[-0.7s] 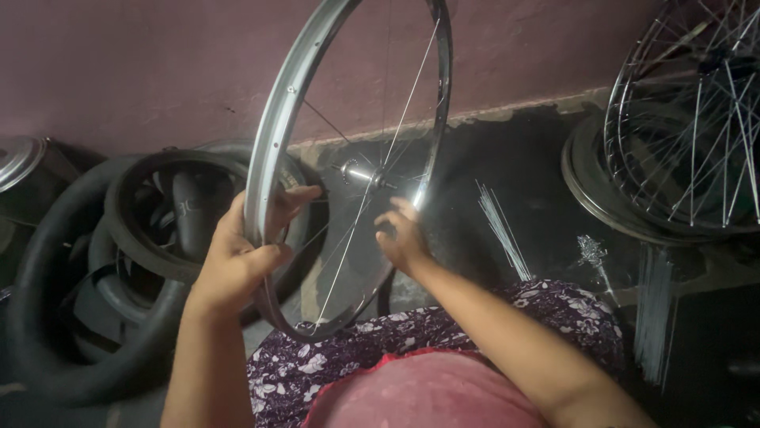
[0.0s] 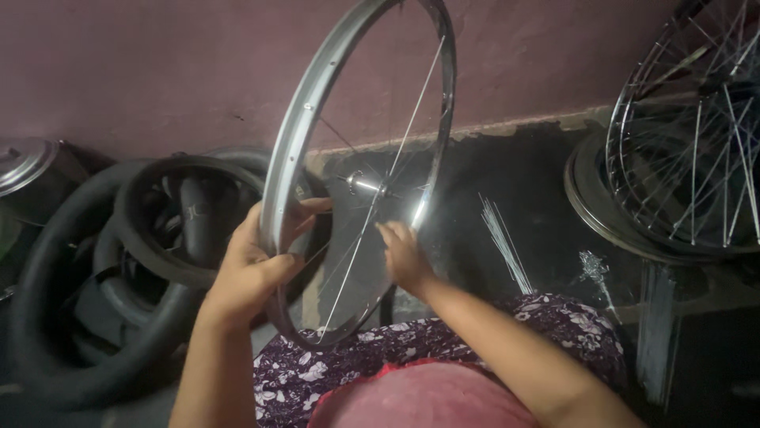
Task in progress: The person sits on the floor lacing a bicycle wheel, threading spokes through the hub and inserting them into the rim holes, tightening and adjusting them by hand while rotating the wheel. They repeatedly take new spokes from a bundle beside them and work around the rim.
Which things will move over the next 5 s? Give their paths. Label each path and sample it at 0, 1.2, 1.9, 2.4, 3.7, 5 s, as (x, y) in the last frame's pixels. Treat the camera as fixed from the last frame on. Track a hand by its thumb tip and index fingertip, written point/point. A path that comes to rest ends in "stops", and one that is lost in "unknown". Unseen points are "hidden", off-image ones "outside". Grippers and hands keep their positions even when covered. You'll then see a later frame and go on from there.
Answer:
silver bicycle wheel rim with hub and a few spokes: (362, 176) (400, 178) (390, 192) (373, 198) (319, 182) (400, 184)
left hand: (295, 262)/(304, 196) (354, 315)/(369, 250) (353, 350)/(359, 308) (352, 262)/(345, 206) (244, 273)/(253, 236) (448, 253)/(435, 227)
right hand: (387, 252)/(378, 225) (390, 199)/(394, 198) (399, 213)/(392, 204) (369, 226)/(358, 215) (588, 283)/(597, 286) (484, 352)/(483, 342)

